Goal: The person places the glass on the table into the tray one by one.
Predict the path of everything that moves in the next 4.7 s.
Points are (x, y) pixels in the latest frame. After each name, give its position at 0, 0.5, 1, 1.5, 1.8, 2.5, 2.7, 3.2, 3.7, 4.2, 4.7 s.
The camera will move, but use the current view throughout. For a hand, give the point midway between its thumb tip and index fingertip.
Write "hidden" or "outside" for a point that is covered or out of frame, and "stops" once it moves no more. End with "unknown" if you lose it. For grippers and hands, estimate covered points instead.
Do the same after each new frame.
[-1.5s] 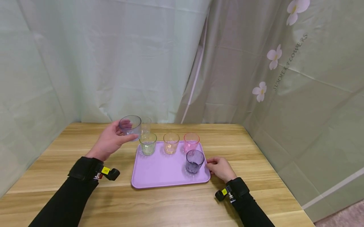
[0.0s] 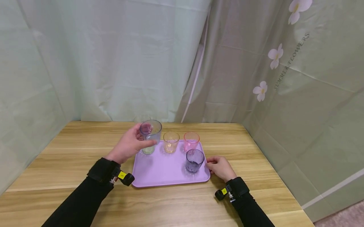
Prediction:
blue-tinted glass: (151, 132) (157, 138) (163, 146) (168, 153) (169, 156) (172, 161) stops
left hand: (147, 135) (153, 141) (159, 147) (163, 154) (164, 158) (166, 161) (167, 161) (167, 163) (166, 162) (162, 160) (159, 156)

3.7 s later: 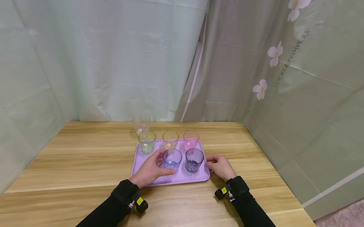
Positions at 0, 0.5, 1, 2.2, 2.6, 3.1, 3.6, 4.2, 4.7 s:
left hand: (165, 161) (162, 159) (158, 156) (153, 149) (151, 145) (144, 135) (132, 127) (125, 126) (124, 125)

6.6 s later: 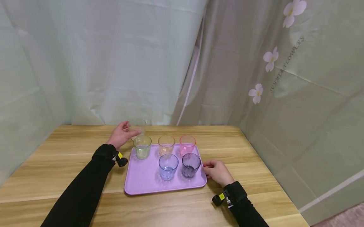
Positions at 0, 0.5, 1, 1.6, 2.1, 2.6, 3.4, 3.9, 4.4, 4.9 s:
clear colorless glass: (137, 129) (137, 129) (137, 129) (137, 130) (134, 128) (130, 126) (128, 124) (129, 123) (132, 123) (134, 124)
left hand: (127, 126) (128, 127) (129, 128) (129, 128) (125, 126) (122, 122) (119, 120) (120, 118) (124, 118) (126, 120)

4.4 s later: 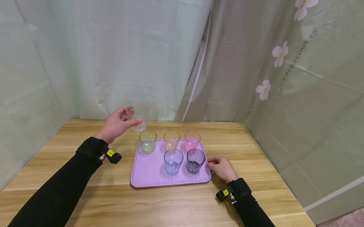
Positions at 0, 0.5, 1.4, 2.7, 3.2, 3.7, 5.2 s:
clear colorless glass: (138, 118) (140, 119) (140, 126) (140, 136) (143, 141) (145, 145) (147, 162)
left hand: (130, 114) (132, 116) (132, 121) (132, 132) (135, 137) (138, 143) (140, 161)

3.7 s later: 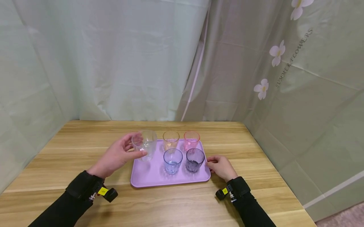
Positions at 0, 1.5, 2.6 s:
clear colorless glass: (145, 145) (147, 162) (148, 162)
left hand: (138, 143) (140, 161) (136, 160)

